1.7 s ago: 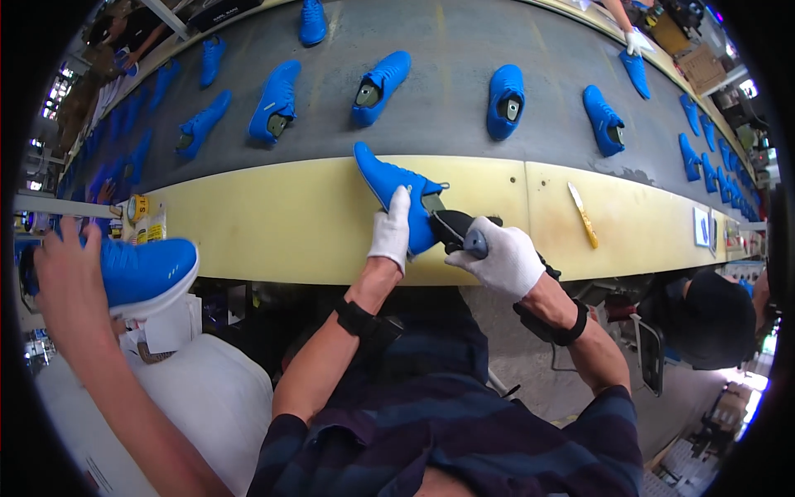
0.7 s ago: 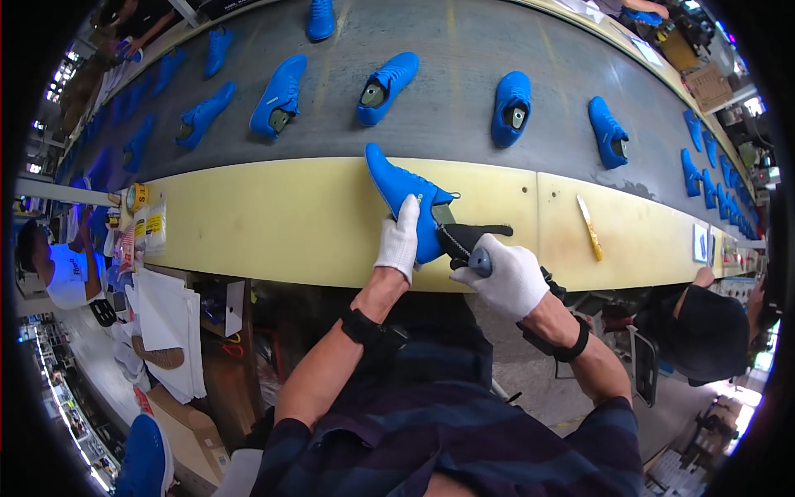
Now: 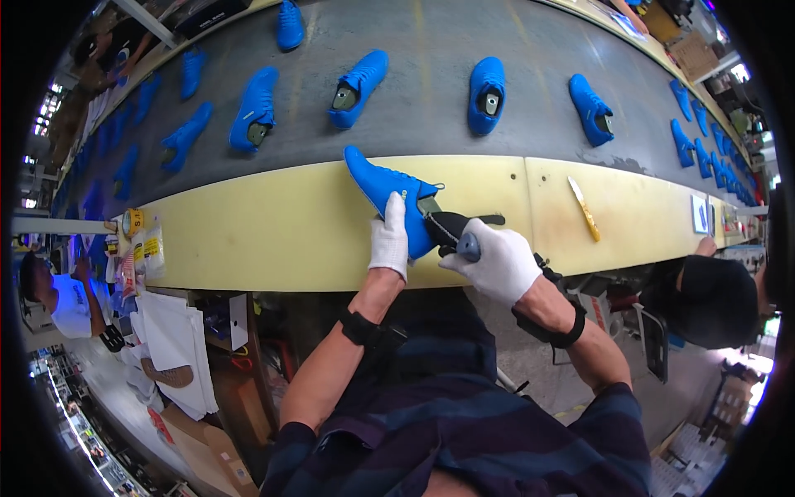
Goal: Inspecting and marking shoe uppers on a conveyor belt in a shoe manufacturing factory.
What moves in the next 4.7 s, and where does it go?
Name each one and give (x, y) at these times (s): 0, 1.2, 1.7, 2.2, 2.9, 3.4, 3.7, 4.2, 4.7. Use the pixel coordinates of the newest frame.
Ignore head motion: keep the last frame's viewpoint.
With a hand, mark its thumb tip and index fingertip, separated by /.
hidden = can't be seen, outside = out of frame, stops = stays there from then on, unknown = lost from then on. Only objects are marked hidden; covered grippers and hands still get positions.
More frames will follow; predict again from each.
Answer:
blue sneaker on a last: (390, 199) (397, 205) (401, 203) (417, 202) (397, 206) (389, 196) (386, 190) (369, 183) (358, 180)
small black handheld iron: (460, 237) (480, 243) (502, 220) (518, 257) (485, 235) (488, 226) (457, 236) (462, 236) (489, 211)
left hand: (389, 192)/(404, 203) (410, 214)/(399, 230) (413, 200)/(397, 220) (420, 191)/(415, 201) (392, 190)/(409, 195) (383, 183)/(401, 192) (390, 181)/(400, 190) (365, 171)/(383, 183) (335, 163)/(374, 162)
right hand: (446, 265)/(469, 245) (465, 259)/(486, 247) (485, 235)/(505, 229) (502, 275)/(522, 264) (461, 263)/(489, 244) (469, 250)/(496, 236) (444, 264)/(468, 242) (447, 264)/(474, 245) (465, 240)/(495, 224)

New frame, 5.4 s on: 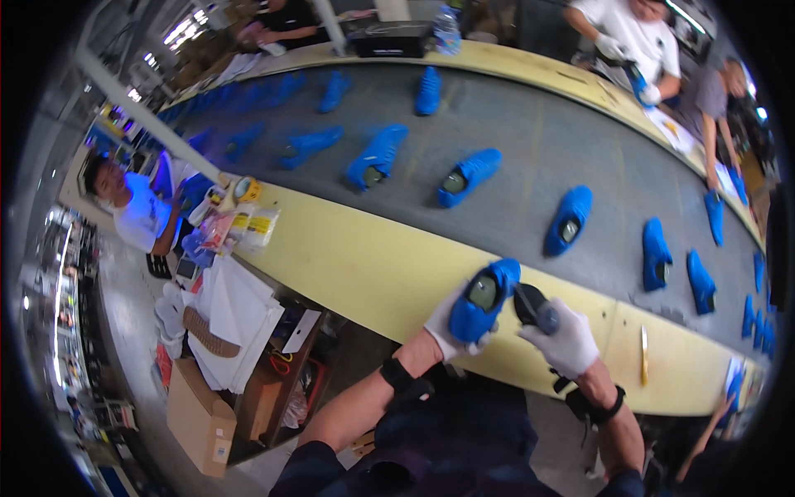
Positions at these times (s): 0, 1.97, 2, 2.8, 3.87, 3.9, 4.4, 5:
blue sneaker on a last: (484, 299) (313, 150) stops
blue sneaker on a last: (376, 158) (389, 177) (393, 180) (462, 282) (465, 291) (463, 293) (469, 283) (495, 285)
small black handheld iron: (539, 313) (592, 332) (592, 330) (589, 326) (577, 327) (574, 328) (576, 325) (546, 325)
left hand: (462, 281)/(491, 299) (385, 169)/(371, 167) (386, 171)/(380, 175) (429, 274)/(459, 272) (467, 314)/(445, 285) (467, 314)/(446, 283) (474, 287)/(477, 295) (492, 267)/(505, 290)
right hand: (523, 332)/(542, 318) (586, 323)/(597, 314) (587, 322)/(598, 314) (586, 318)/(598, 311) (578, 321)/(590, 318) (575, 319)/(587, 314) (572, 316)/(584, 311) (527, 343)/(552, 334)

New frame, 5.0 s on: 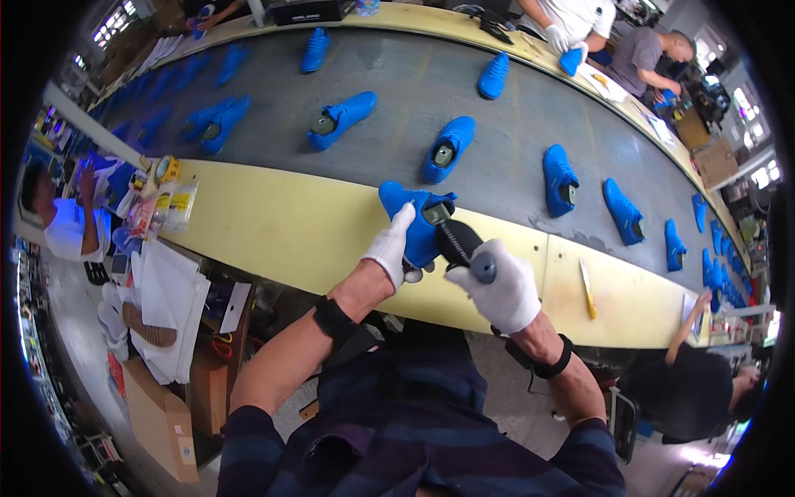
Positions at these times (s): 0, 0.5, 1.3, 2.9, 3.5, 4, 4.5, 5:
blue sneaker on a last: (416, 224) (409, 226) (279, 122) (281, 115) stops
blue sneaker on a last: (342, 119) (342, 119) (342, 119) (324, 91) (343, 121) (403, 212) (431, 215) (424, 216)
small black handheld iron: (472, 253) (483, 251) (534, 263) (538, 264) (539, 267) (534, 258) (535, 265) (535, 265)
left hand: (407, 201)/(426, 225) (396, 215)/(418, 238) (256, 124)/(279, 128) (304, 120)/(291, 121) (351, 140)/(338, 129) (401, 247)/(387, 219) (415, 257)/(408, 250) (417, 254)/(404, 239)
right hand: (454, 275)/(481, 263) (471, 270)/(494, 261) (528, 262)/(537, 250) (530, 266)/(540, 254) (528, 256)/(541, 254) (525, 250)/(538, 244) (416, 247)/(421, 233) (422, 245)/(417, 233)

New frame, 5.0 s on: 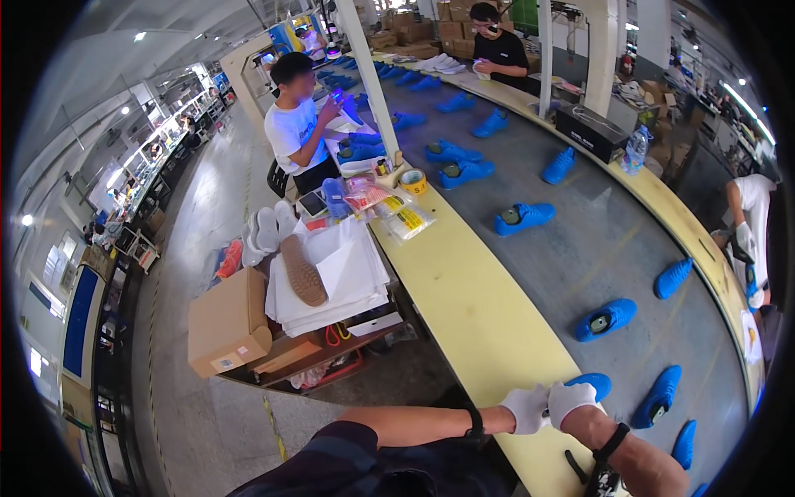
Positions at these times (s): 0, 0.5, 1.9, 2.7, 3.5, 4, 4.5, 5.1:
blue sneaker on a last: (576, 393) (580, 396) (578, 397) (567, 418) (568, 419) (573, 410) (578, 409) (563, 408)
small black handheld iron: (604, 480) (604, 480) (604, 480) (614, 475) (602, 450) (612, 485) (630, 469) (623, 445)
left hand: (550, 415)/(550, 396) (553, 414)/(554, 398) (552, 417)/(550, 397) (565, 442)/(550, 422) (565, 444)/(560, 435) (586, 393)/(590, 420) (588, 389)/(594, 418) (575, 385)/(581, 415)
right hand: (557, 411)/(561, 399) (565, 413)/(569, 408) (562, 417)/(568, 408) (615, 468)/(623, 466) (594, 436)/(597, 438) (586, 487)/(601, 490) (599, 469)/(615, 476) (586, 451)/(606, 452)

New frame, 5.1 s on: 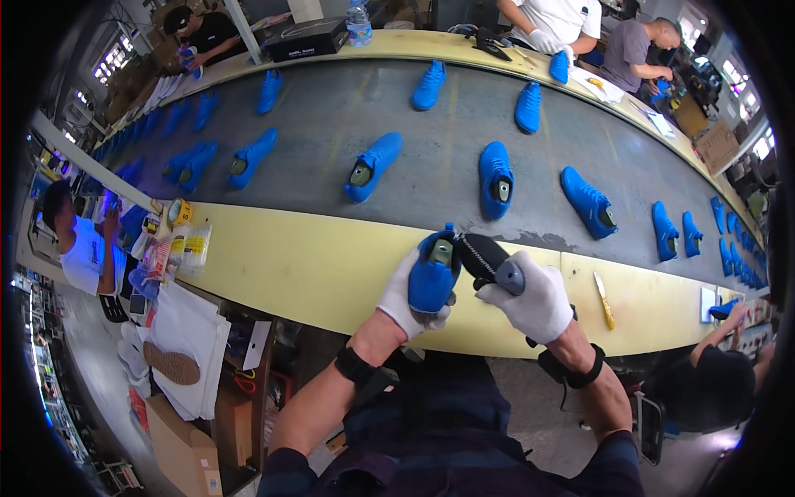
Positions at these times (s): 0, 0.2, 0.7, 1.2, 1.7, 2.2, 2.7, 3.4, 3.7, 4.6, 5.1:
blue sneaker on a last: (435, 271) (445, 271) (411, 268) (415, 267) (409, 268) (415, 268) (452, 267) (460, 276) (374, 271) (282, 162) (282, 162)
blue sneaker on a last: (374, 166) (374, 166) (374, 166) (374, 166) (374, 166) (374, 166) (374, 166) (374, 166) (374, 166) (374, 166) (347, 156)
small black handheld iron: (494, 266) (478, 286) (535, 284) (537, 281) (520, 280) (440, 274) (536, 276) (536, 275) (535, 278) (528, 269) (531, 272)
left hand: (415, 247)/(449, 265) (420, 249)/(454, 267) (405, 308)/(376, 287) (415, 293)/(393, 276) (408, 299)/(398, 287) (415, 297)/(403, 291) (451, 306)/(428, 273) (456, 307)/(446, 283) (369, 284)/(374, 268) (316, 177)/(297, 174) (351, 187)/(334, 156)
right hand: (476, 295)/(501, 278) (478, 312)/(503, 290) (524, 276)/(541, 268) (523, 275)/(535, 267) (513, 280)/(527, 272) (436, 278)/(453, 266) (532, 264)/(542, 257) (525, 263)/(534, 254) (531, 268)/(540, 261) stops

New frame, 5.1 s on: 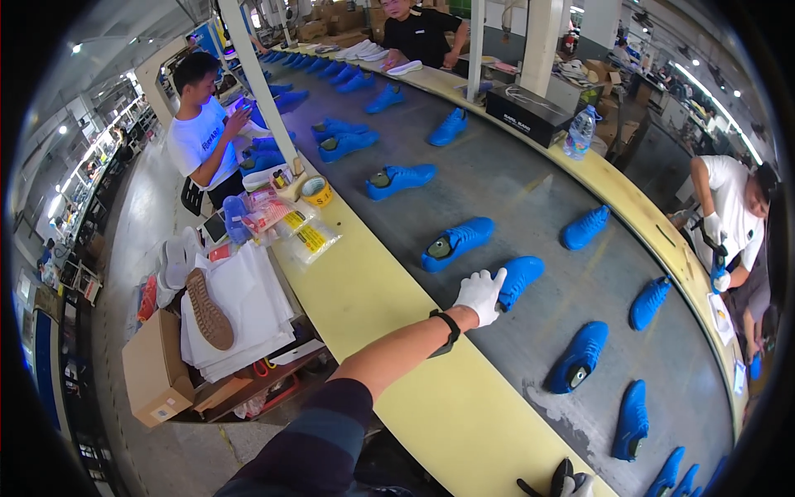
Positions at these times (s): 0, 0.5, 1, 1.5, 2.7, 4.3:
blue sneaker on a last: (514, 283) (506, 381) (521, 429) (531, 422) (509, 428) (501, 459)
small black handheld iron: (568, 480) (568, 482) outside outside outside (568, 484)
left hand: (494, 308)/(501, 269) (483, 411)/(477, 384) (493, 465)/(491, 432) (497, 461)/(496, 445) (484, 472)/(484, 441) (495, 489)/(499, 455)
right hand: (568, 479)/(579, 478) (567, 473)/(571, 472) (515, 478)/(539, 457) (501, 456)/(510, 443) (532, 495)/(535, 483) (564, 472)/(570, 477)

